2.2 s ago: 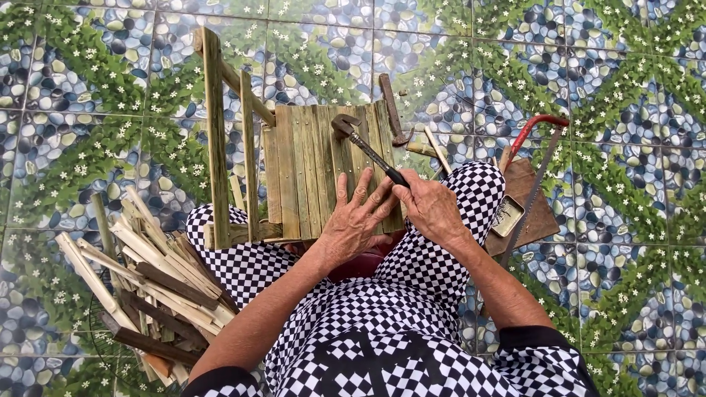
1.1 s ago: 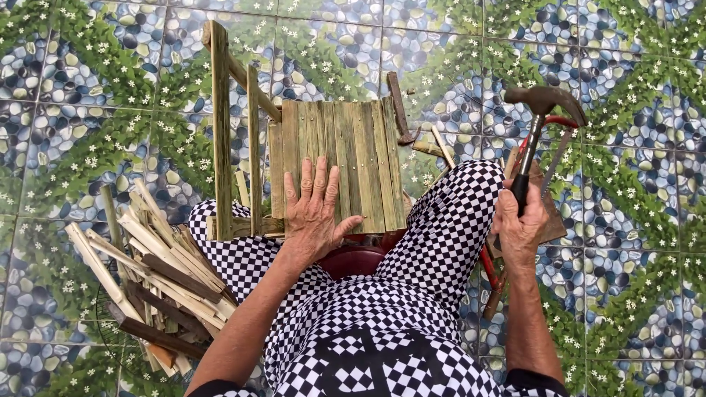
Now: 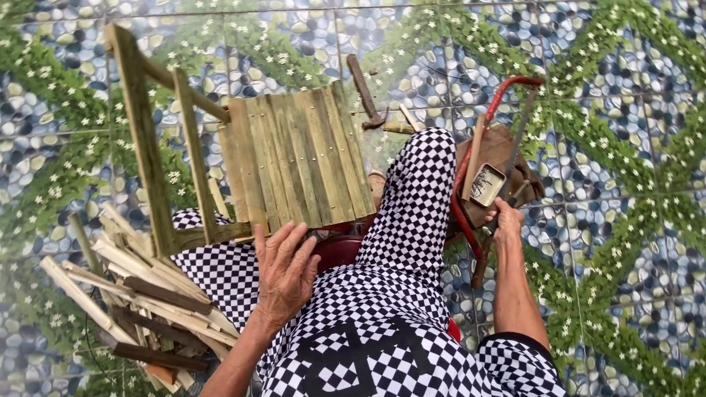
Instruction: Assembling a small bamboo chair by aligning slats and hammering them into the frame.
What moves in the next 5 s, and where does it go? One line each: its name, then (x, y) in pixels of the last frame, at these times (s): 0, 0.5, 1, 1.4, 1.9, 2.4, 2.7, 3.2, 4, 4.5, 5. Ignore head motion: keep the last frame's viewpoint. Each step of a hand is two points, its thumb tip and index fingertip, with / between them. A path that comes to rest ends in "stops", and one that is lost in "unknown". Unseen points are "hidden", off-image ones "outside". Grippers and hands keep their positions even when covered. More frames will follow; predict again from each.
claw hammer with black grip: (510, 204) (506, 202) (506, 202) (502, 201) (499, 205) (495, 210) stops
left hand: (319, 254)/(315, 237) (301, 273)/(299, 265) (292, 268)/(292, 261) (282, 267)/(281, 259) (229, 254)/(226, 241) (213, 239)/(213, 239) (276, 264)/(274, 255) (297, 241)/(296, 235) (304, 238)/(311, 229) (304, 240)/(311, 230) (334, 224)/(325, 204)
right hand: (494, 198)/(494, 204) (493, 198)/(493, 204) (477, 205)/(489, 214) (473, 212)/(495, 217) (486, 200)/(514, 205) (377, 158)/(377, 147) (348, 152)/(359, 148) (346, 153)/(358, 146) (354, 162)/(366, 146) (352, 163)/(363, 147) (352, 171)/(360, 160)

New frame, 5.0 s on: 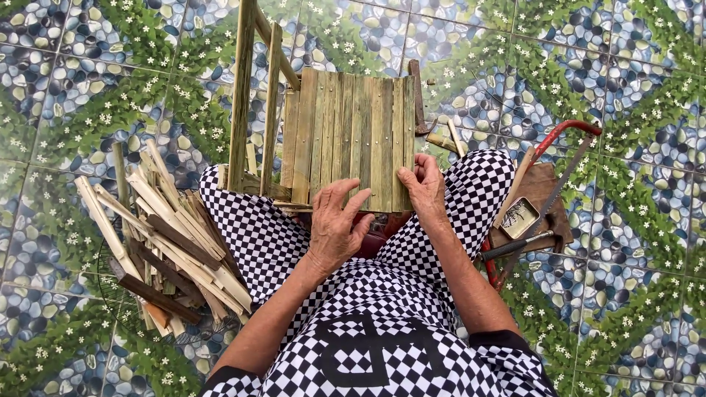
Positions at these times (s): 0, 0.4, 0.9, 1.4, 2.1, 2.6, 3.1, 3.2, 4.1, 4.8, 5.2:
flat bamboo slat: (289, 138) (289, 138) (289, 138) (289, 135) (287, 138) (287, 136) (285, 137) (284, 137) (349, 211) (240, 124) (285, 136)
left hand: (371, 212)/(369, 190) (372, 212)/(376, 188) (338, 155)/(306, 119) (314, 141)/(292, 116) (300, 136)/(289, 116) (291, 123)/(288, 118) (285, 118)/(281, 122) (281, 117)/(277, 120) (346, 221)/(353, 207) (250, 99)/(249, 96) (277, 111)/(274, 112)
right hand: (399, 167)/(408, 158) (404, 167)/(407, 162) (404, 164)/(408, 167) (401, 166)/(404, 170) (399, 165)/(401, 172) (399, 166)/(401, 173) (398, 167)/(400, 174) (400, 168)/(402, 174) (400, 170)/(411, 156) (391, 162)/(415, 140) (392, 162)/(413, 141)

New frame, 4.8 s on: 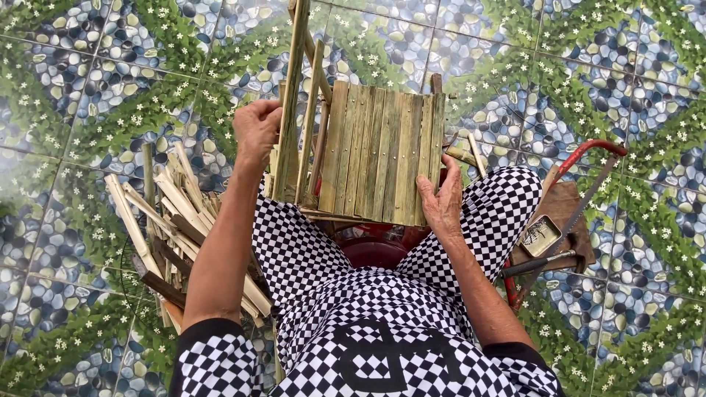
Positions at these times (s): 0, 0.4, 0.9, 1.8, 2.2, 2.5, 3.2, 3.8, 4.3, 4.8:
flat bamboo slat: (277, 132) (316, 145) stops
left hand: (286, 108)/(284, 105) (308, 120)/(305, 121) (311, 123)/(311, 127) (315, 122)/(313, 126) (316, 123)/(314, 126) (315, 123)/(314, 125) (317, 118)/(313, 129) (318, 125)/(314, 127) (316, 133)/(313, 129) (315, 137)/(311, 130)

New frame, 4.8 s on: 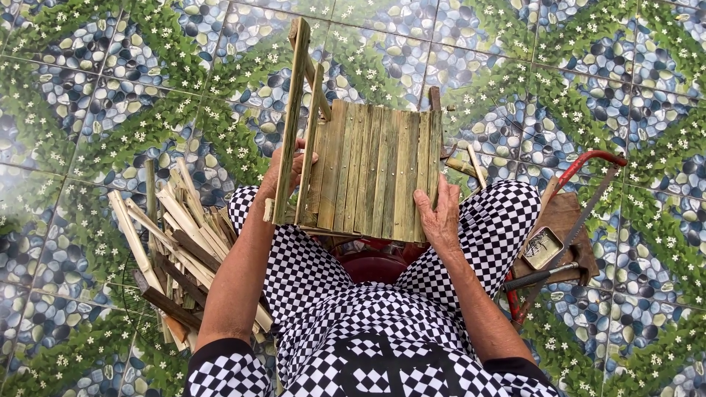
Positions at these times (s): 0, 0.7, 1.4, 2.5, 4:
small bamboo chair: (360, 168) (360, 168) (359, 168) (364, 168) (384, 182)
flat bamboo slat: (317, 167) (318, 167) (317, 167) (315, 169) (330, 176)
left hand: (315, 154)/(311, 148) (315, 157)/(313, 154) (317, 155)/(317, 157) (321, 153)/(318, 161) (330, 165)/(331, 163)
right hand: (419, 193)/(440, 173) (419, 193)/(439, 173) (420, 192)/(440, 172) (421, 183)/(440, 170) (436, 196)/(458, 184)

